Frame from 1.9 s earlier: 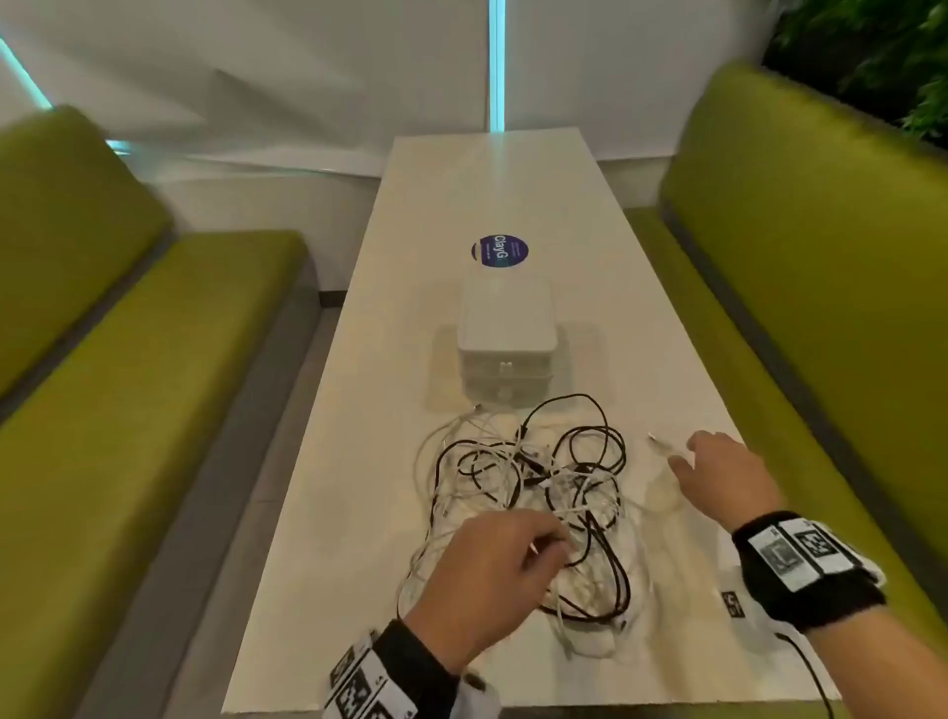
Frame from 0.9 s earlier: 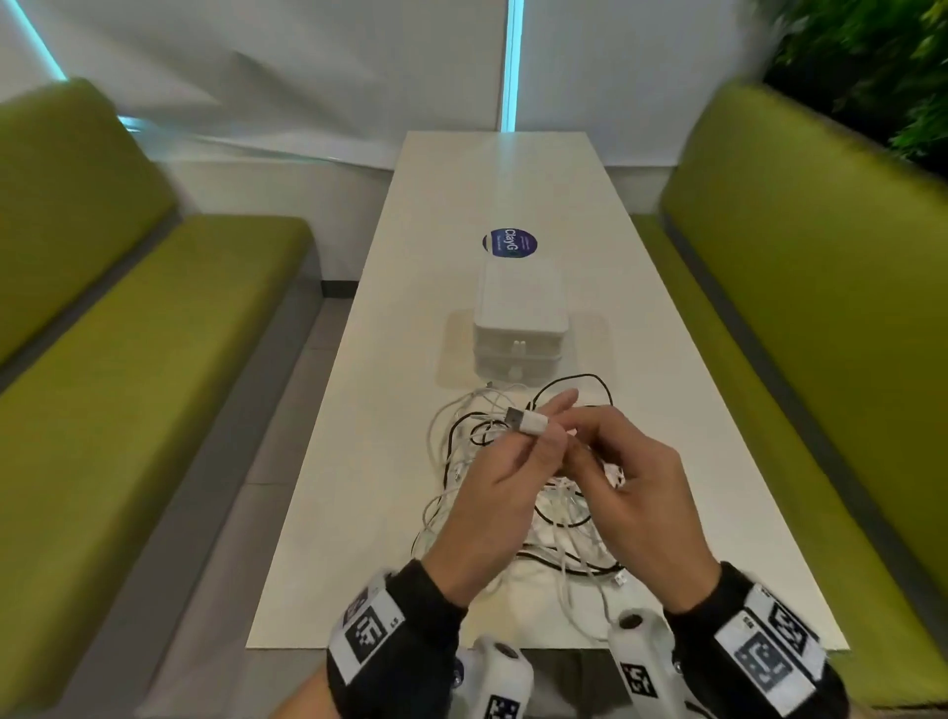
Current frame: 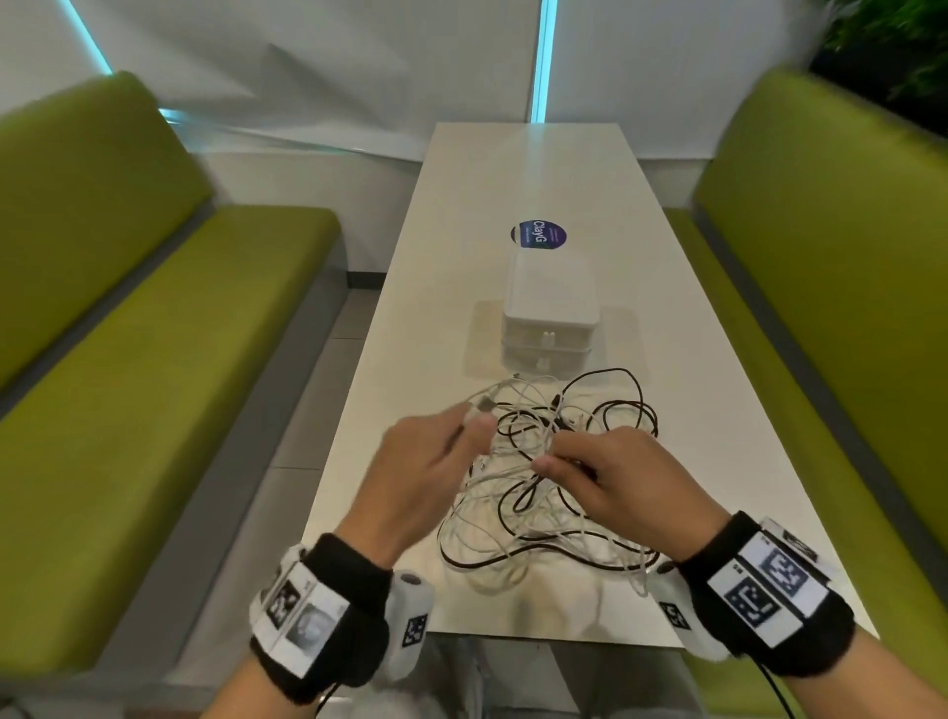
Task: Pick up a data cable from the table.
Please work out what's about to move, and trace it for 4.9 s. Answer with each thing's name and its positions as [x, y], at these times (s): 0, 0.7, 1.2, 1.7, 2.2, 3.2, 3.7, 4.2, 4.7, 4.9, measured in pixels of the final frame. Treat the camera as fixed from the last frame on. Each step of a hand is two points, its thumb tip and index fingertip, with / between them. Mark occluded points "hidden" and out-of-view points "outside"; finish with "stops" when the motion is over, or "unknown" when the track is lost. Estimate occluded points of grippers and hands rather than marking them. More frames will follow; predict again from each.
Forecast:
white USB data cable: [504, 445] [532, 462] [498, 435] [515, 441] [436, 429] [448, 375] [517, 399] [493, 423] [501, 368] [513, 340]
left hand: [489, 416]/[485, 458] [523, 446]/[521, 446] [474, 395]/[487, 399] [534, 406]/[515, 436] [396, 348]/[391, 388] [418, 319]/[401, 368] [528, 389]/[510, 418] [491, 395]/[488, 393] [500, 305]/[466, 340] [510, 252]/[473, 293]
right hand: [538, 462]/[573, 479] [547, 484]/[564, 507] [546, 467]/[567, 491] [525, 488]/[538, 495] [547, 459]/[580, 478] [555, 424]/[578, 462] [522, 447]/[548, 470] [529, 434]/[551, 453] [517, 388]/[528, 422] [519, 404]/[533, 439]

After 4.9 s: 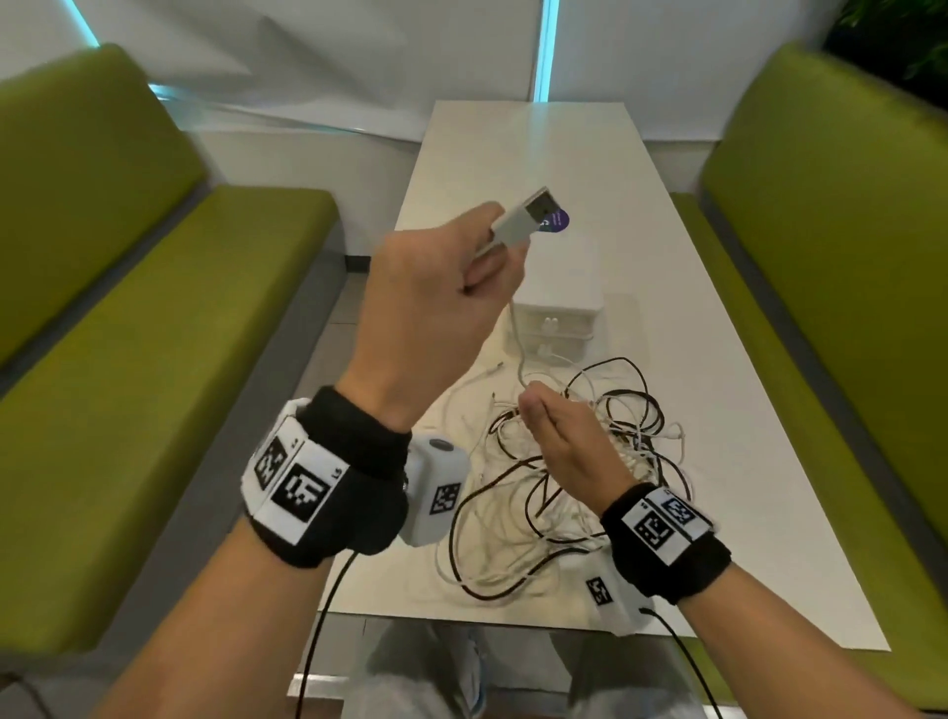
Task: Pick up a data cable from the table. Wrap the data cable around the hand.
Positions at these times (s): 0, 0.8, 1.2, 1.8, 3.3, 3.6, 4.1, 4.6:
white USB data cable: [515, 326] [566, 433] [588, 426] [574, 365] [405, 383] [425, 450] [412, 437] [486, 495]
left hand: [513, 232]/[474, 275] [605, 465]/[545, 485] [606, 433]/[560, 496] [582, 383]/[550, 469] [414, 374]/[435, 434] [412, 367]/[422, 423] [387, 380]/[397, 436] [477, 385]/[477, 427]
right hand: [520, 392]/[535, 428] [535, 586]/[515, 573] [480, 574]/[464, 590] [483, 680]/[461, 707] [463, 430]/[460, 430] [447, 411]/[459, 422] [439, 453]/[443, 451] [468, 432]/[463, 440]

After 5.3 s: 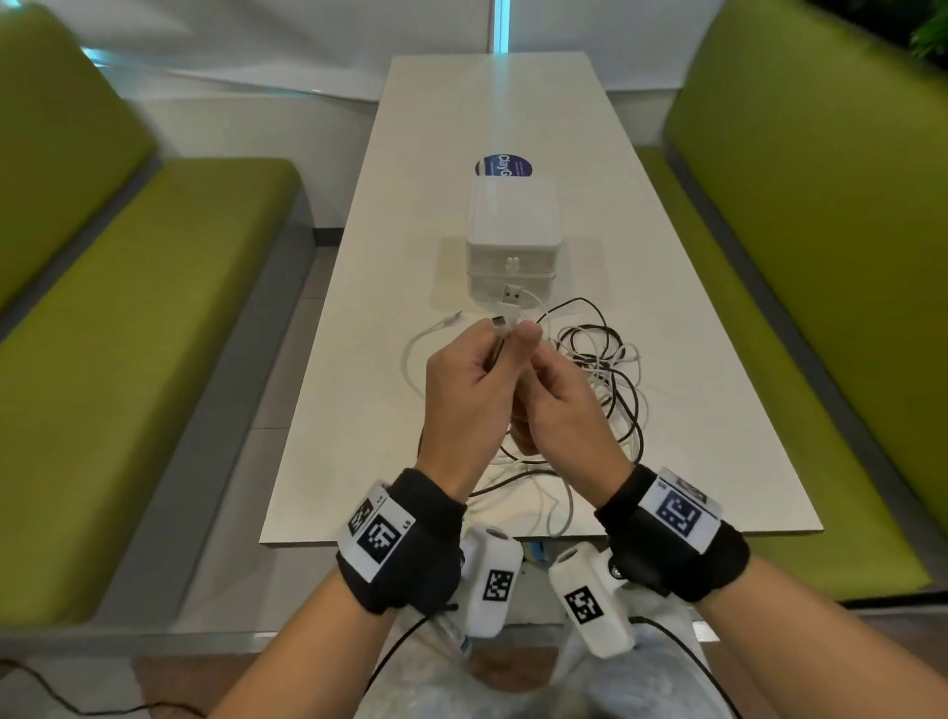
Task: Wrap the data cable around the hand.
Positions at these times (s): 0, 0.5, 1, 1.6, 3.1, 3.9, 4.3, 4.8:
white USB data cable: [507, 319] [480, 300] [418, 341] [536, 357] [501, 252] [548, 391] [511, 355] [561, 494]
left hand: [534, 311]/[517, 367] [491, 289]/[517, 319] [446, 136]/[461, 202] [543, 365]/[523, 408] [495, 242]/[502, 242] [539, 395]/[541, 376] [505, 299]/[486, 333] [571, 495]/[534, 541]
right hand: [514, 342]/[490, 371] [510, 329]/[510, 382] [506, 412]/[540, 453] [553, 358]/[554, 387] [517, 413]/[536, 451] [523, 417]/[548, 451] [540, 381]/[562, 423] [533, 577]/[514, 551]

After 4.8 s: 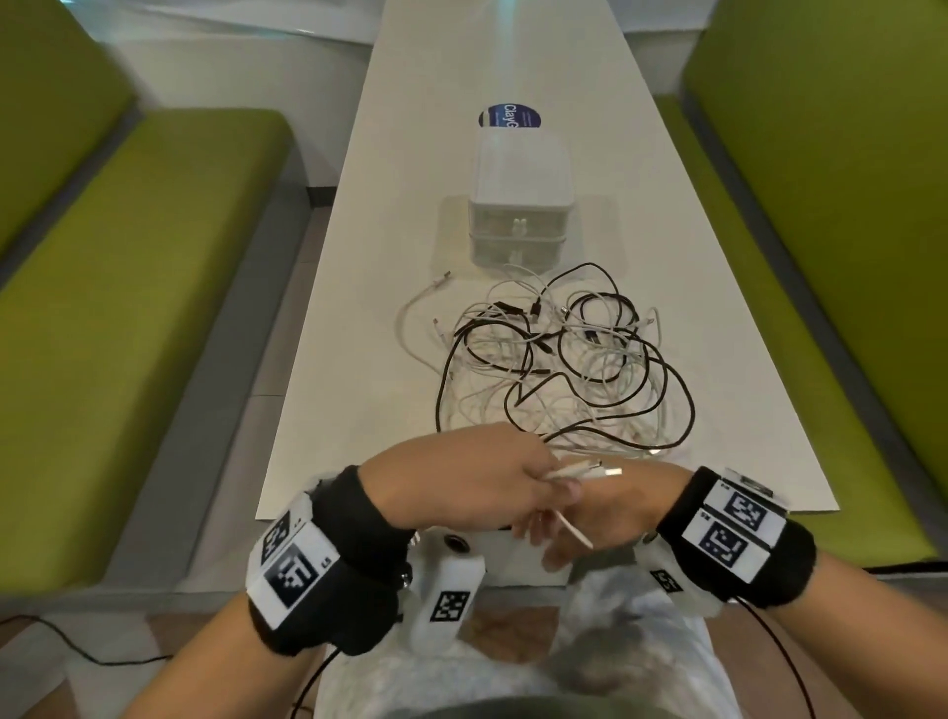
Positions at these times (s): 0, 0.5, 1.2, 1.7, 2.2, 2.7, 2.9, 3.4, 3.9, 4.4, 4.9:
white USB data cable: [570, 477] [565, 462] [479, 459] [498, 445] [487, 413] [456, 388] [440, 388] [452, 379] [445, 411] [404, 304] [395, 265]
white charging cable: [403, 311] [403, 311] [403, 311] [403, 311] [403, 311] [403, 311] [403, 311] [403, 311] [403, 311] [410, 312] [428, 222]
left hand: [582, 482]/[542, 530] [600, 486]/[601, 541] [552, 370]/[543, 452] [561, 324]/[550, 399] [497, 265]/[497, 340] [442, 267]/[460, 339] [453, 282]/[447, 343] [482, 346]/[480, 358] [475, 344]/[469, 364] [423, 288]/[423, 343] [403, 251]/[419, 303]
right hand: [538, 560]/[519, 532] [537, 452]/[513, 448] [566, 462]/[529, 494] [503, 490]/[471, 468] [482, 449]/[490, 470] [475, 391]/[481, 408] [507, 292]/[504, 300] [445, 301]/[432, 320] [424, 312]/[415, 329] [437, 292]/[421, 284] [428, 239]/[420, 224]

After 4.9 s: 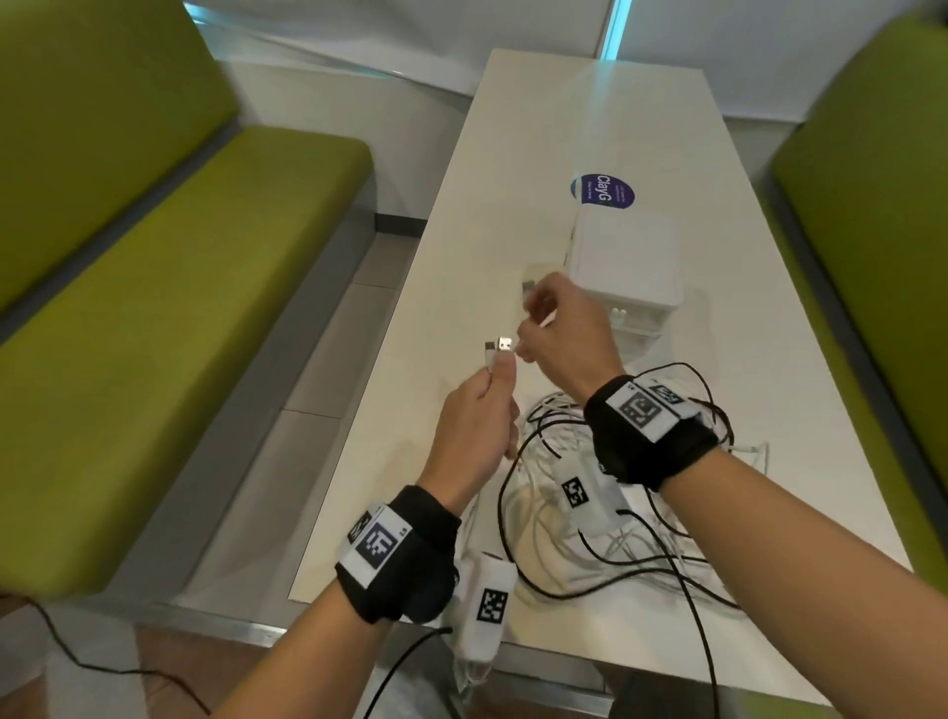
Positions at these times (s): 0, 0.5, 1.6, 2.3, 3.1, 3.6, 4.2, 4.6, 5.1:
white USB data cable: [499, 357] [531, 409] [450, 481] [586, 426] [465, 363] [599, 451] [537, 396] [614, 460] [474, 348]
white charging cable: [529, 304] [581, 411] [505, 438] [602, 431] [541, 388] [610, 464] [570, 458] [623, 474] [546, 414]
left hand: [511, 344]/[518, 404] [555, 406]/[594, 415] [416, 281]/[447, 352] [598, 432]/[594, 461] [484, 369]/[491, 369] [620, 470]/[603, 451] [547, 402]/[535, 408] [637, 464]/[624, 506] [480, 353]/[486, 375]
right hand: [526, 323]/[523, 307] [579, 422]/[554, 403] [558, 446]/[567, 475] [602, 446]/[598, 475] [614, 483]/[627, 521] [608, 479]/[609, 516] [609, 484]/[622, 523] [619, 496]/[618, 516] [660, 482]/[682, 531]

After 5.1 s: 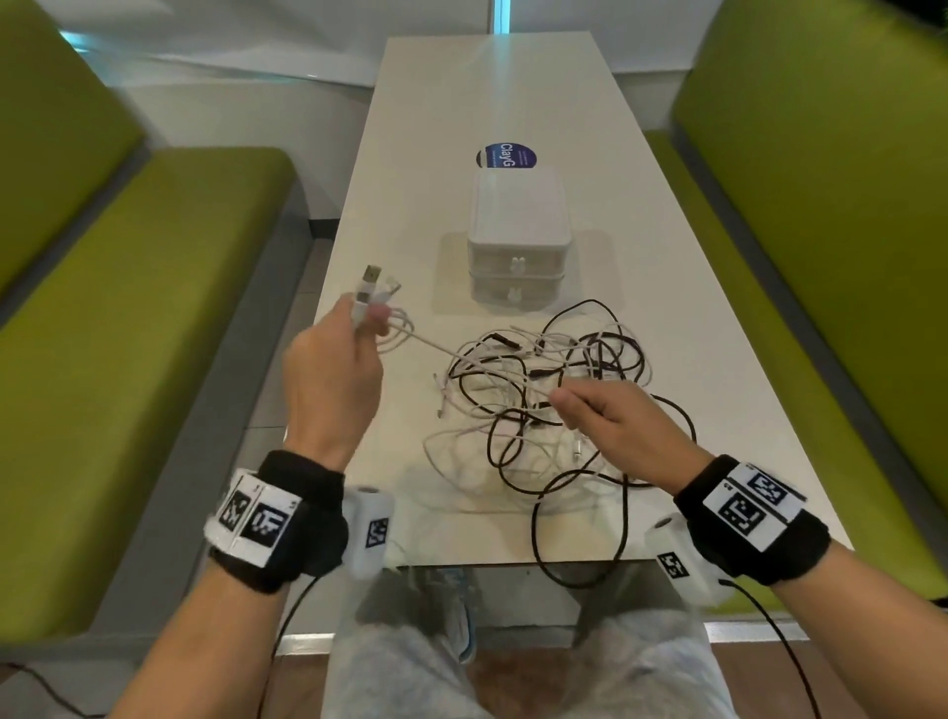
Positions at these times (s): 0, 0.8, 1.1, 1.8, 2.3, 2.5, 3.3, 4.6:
white USB data cable: [364, 302] [497, 373] [499, 378] [429, 366] [467, 468] [476, 485] [482, 446] [491, 453]
white charging cable: [444, 351] [524, 387] [528, 407] [487, 417] [555, 517] [534, 565] [576, 533] [527, 554]
left hand: [369, 304]/[384, 326] [556, 396]/[515, 386] [537, 371]/[535, 399] [475, 360]/[459, 410] [551, 550]/[507, 528] [536, 646]/[530, 546] [564, 468]/[520, 484] [516, 452]/[511, 521]
right hand: [547, 388]/[574, 427] [537, 406]/[509, 401] [515, 440]/[499, 443] [517, 425]/[554, 458] [544, 673]/[521, 603] [558, 638]/[536, 567] [556, 477]/[539, 511] [517, 484]/[487, 513]

